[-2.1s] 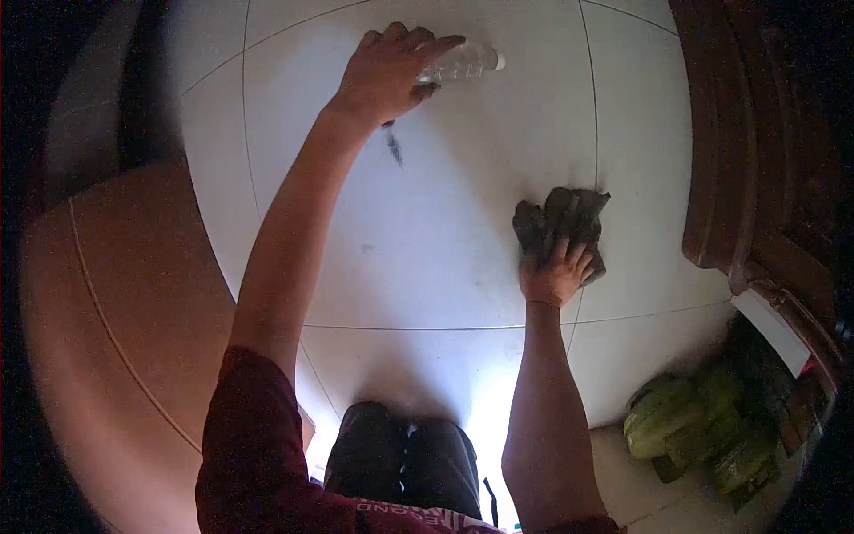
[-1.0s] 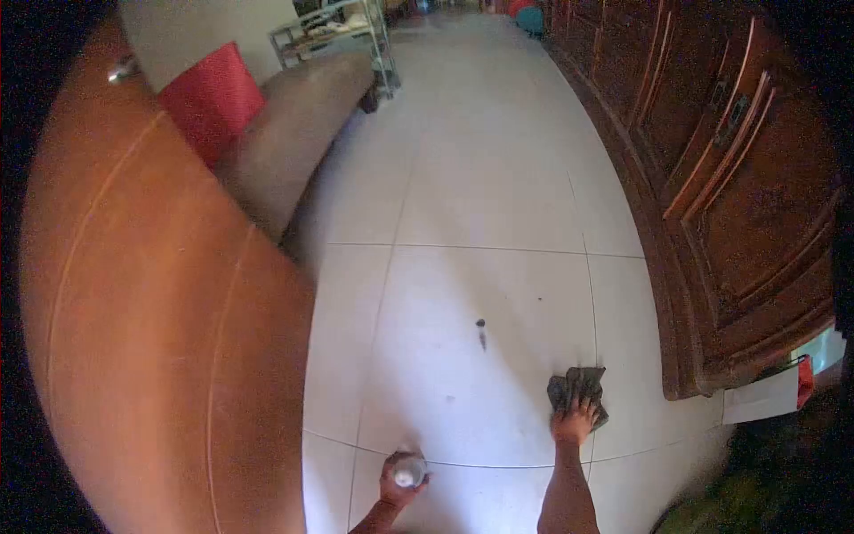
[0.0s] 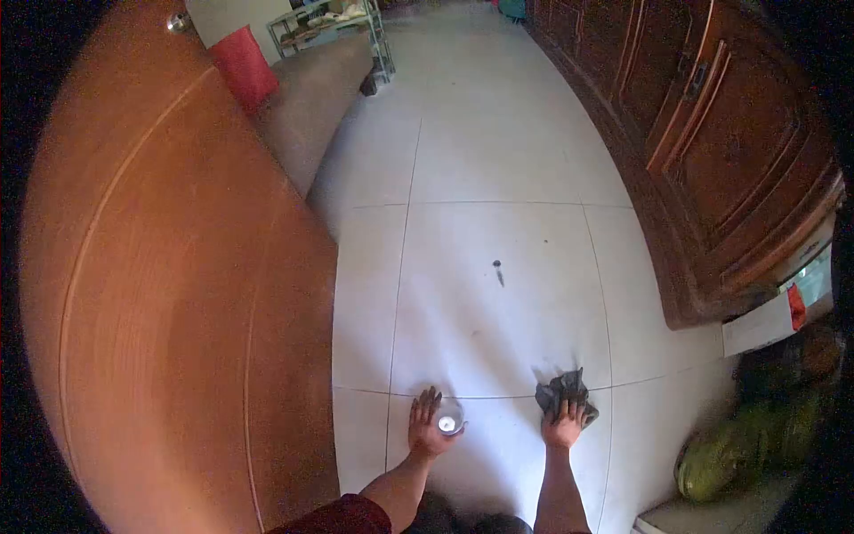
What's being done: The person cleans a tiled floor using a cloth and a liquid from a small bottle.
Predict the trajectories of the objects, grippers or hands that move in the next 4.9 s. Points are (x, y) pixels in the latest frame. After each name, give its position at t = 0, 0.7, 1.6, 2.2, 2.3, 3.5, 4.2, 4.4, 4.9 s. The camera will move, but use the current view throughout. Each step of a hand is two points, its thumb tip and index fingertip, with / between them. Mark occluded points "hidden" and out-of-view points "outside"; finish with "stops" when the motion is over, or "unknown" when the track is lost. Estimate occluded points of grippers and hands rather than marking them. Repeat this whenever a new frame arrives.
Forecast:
small clear plastic bottle with white cap: (448, 418) (447, 420) (437, 371) (440, 378) (440, 379) (436, 374) (436, 373) (438, 381) (438, 380)
dark gray cleaning cloth: (566, 396) (579, 383) (515, 380) (529, 329) (531, 324) (535, 304) (486, 264) (491, 300) (486, 307)
left hand: (463, 426)/(439, 394) (462, 427)/(440, 394) (455, 370)/(429, 339) (456, 372)/(429, 346) stops
right hand: (551, 412)/(566, 395) (608, 382)/(591, 358) (563, 376)/(539, 359) (546, 317)/(531, 317) (550, 314)/(536, 314) (504, 326)/(516, 314) (476, 289)/(485, 266) (485, 321)/(489, 291) (486, 324)/(484, 298)

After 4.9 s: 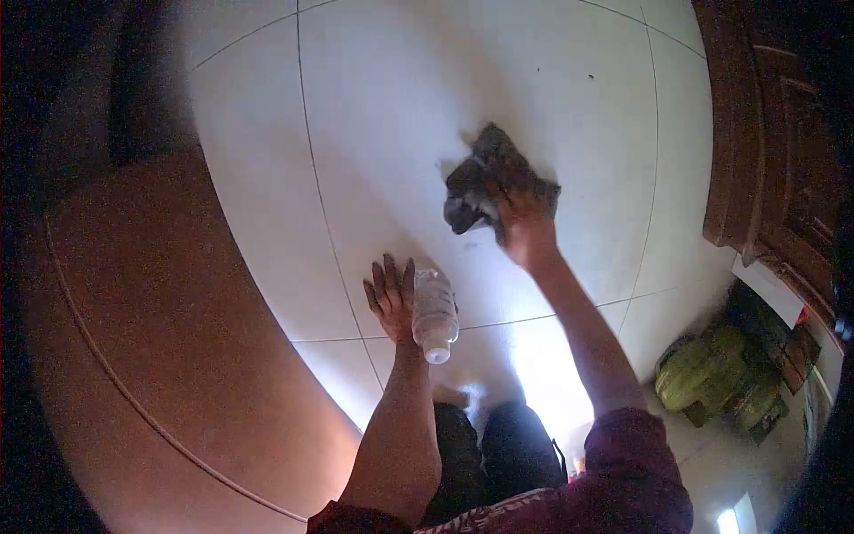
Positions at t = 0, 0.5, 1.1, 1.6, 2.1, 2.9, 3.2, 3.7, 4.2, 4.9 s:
dark gray cleaning cloth: (494, 182) (508, 180) (526, 138) (542, 136) (537, 67) (613, 81) (574, 107) (597, 87) (580, 106) (595, 132)
right hand: (493, 207)/(490, 168) (493, 210)/(502, 167) (514, 177)/(518, 138) (525, 174)/(535, 142) (506, 101)/(520, 74) (609, 84)/(614, 75) (560, 127)/(571, 95) (574, 122)/(586, 90) (560, 124)/(576, 94) (570, 145)/(587, 120)

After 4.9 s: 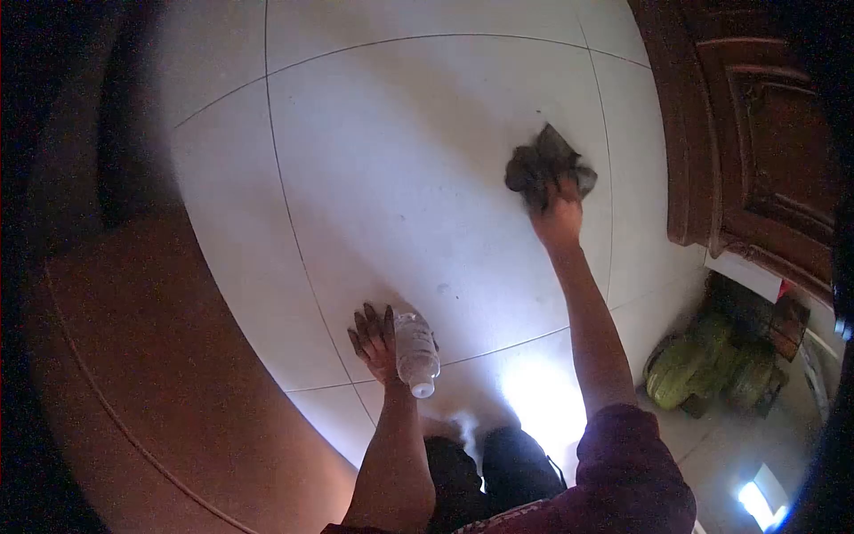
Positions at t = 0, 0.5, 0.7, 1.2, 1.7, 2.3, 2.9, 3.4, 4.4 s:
small clear plastic bottle with white cap: (416, 351) (415, 352) (416, 351) (414, 353) (413, 350) (533, 164) (540, 125) (533, 126) (352, 330)
dark gray cleaning cloth: (548, 167) (556, 130) (556, 132) (557, 227) (548, 225) stops
left hand: (425, 329)/(383, 306) (429, 332)/(384, 306) (427, 332)/(382, 305) (430, 331)/(383, 305) (445, 338)/(389, 305) (545, 191)/(523, 138) (547, 151)/(531, 99) (548, 152)/(520, 95) (369, 311)/(339, 302)
right hand: (526, 182)/(540, 156) (535, 143)/(547, 121) (535, 155)/(547, 129) (535, 254)/(559, 221) (524, 260)/(543, 225) (525, 263)/(540, 226) (527, 268)/(544, 223) (528, 272)/(543, 228) (530, 263)/(554, 226)

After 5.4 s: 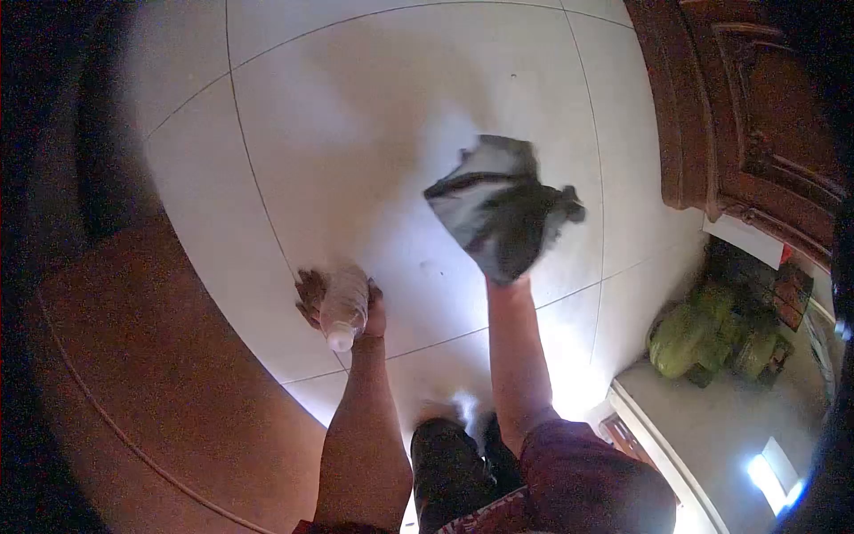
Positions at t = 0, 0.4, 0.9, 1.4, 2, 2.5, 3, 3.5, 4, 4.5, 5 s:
small clear plastic bottle with white cap: (344, 306) (340, 306) (349, 303) (353, 289) stops
dark gray cleaning cloth: (500, 207) (445, 201) (470, 181) (508, 79) (520, 76) (512, 100) (518, 89) (526, 116) (524, 100) (541, 90) (531, 89)
left hand: (323, 294)/(339, 265) (365, 273)/(326, 263) (369, 271)/(322, 264) (373, 262)/(318, 251) (365, 266)/(309, 255) (361, 267)/(312, 256) (367, 266)/(316, 252) (364, 265)/(317, 250) (365, 264)/(317, 251) (362, 270)/(320, 255) (366, 261)/(316, 247)
right hand: (569, 207)/(532, 170) (538, 189)/(471, 148) (506, 171)/(481, 153) (479, 106)/(505, 68) (495, 109)/(512, 75) (506, 121)/(510, 94) (505, 114)/(510, 90) (514, 135)/(522, 106) (520, 92)/(531, 80) (538, 81)/(550, 71) (530, 80)/(543, 68)

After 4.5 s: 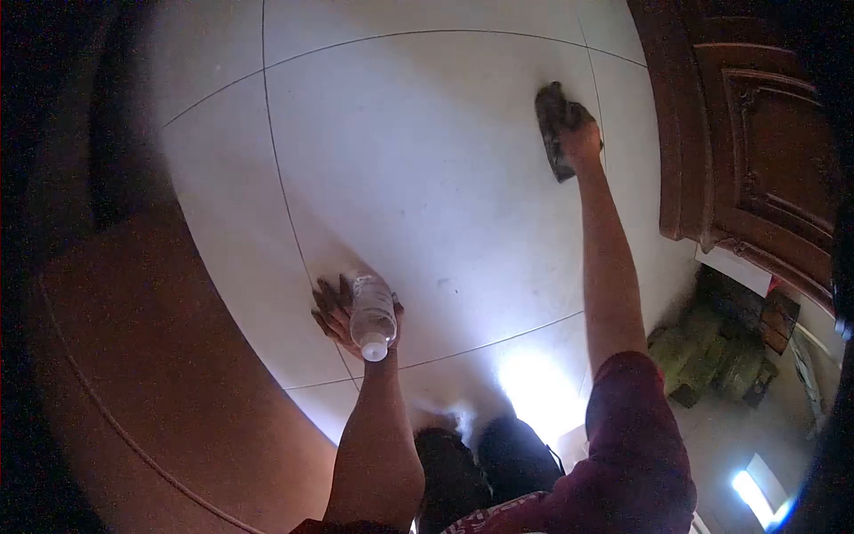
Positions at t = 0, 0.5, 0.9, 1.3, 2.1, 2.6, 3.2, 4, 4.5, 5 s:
dark gray cleaning cloth: (558, 125) (548, 124) (557, 125) (549, 135) (546, 143) (541, 138) stops
right hand: (555, 117)/(567, 107) (548, 116)/(560, 103) (552, 116)/(563, 104) (547, 130)/(559, 118) (536, 152)/(547, 121) (535, 150)/(541, 114) (533, 150)/(539, 111) (530, 147)/(539, 110) stops

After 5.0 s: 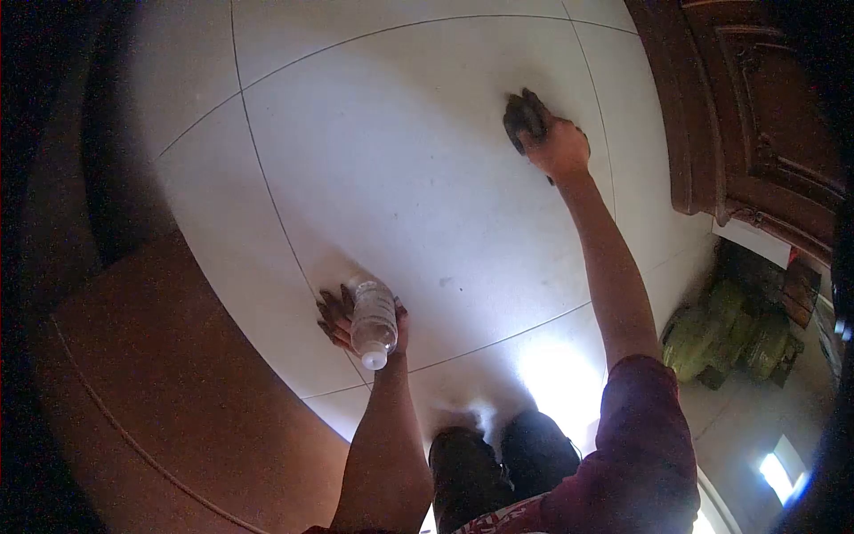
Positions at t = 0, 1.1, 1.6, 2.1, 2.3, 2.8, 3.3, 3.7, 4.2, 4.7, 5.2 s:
dark gray cleaning cloth: (528, 123) (527, 127) (528, 126) (554, 149) (559, 185) (522, 79) (530, 115) (454, 202) (495, 209) (514, 165) (499, 102)
right hand: (516, 132)/(528, 92) (515, 134)/(525, 91) (514, 132)/(525, 93) (573, 143)/(563, 114) (605, 205)/(583, 170) (505, 95)/(527, 69) (536, 158)/(530, 138) (480, 228)/(456, 207) (503, 217)/(496, 196) (508, 167)/(534, 134) (484, 117)/(492, 82)

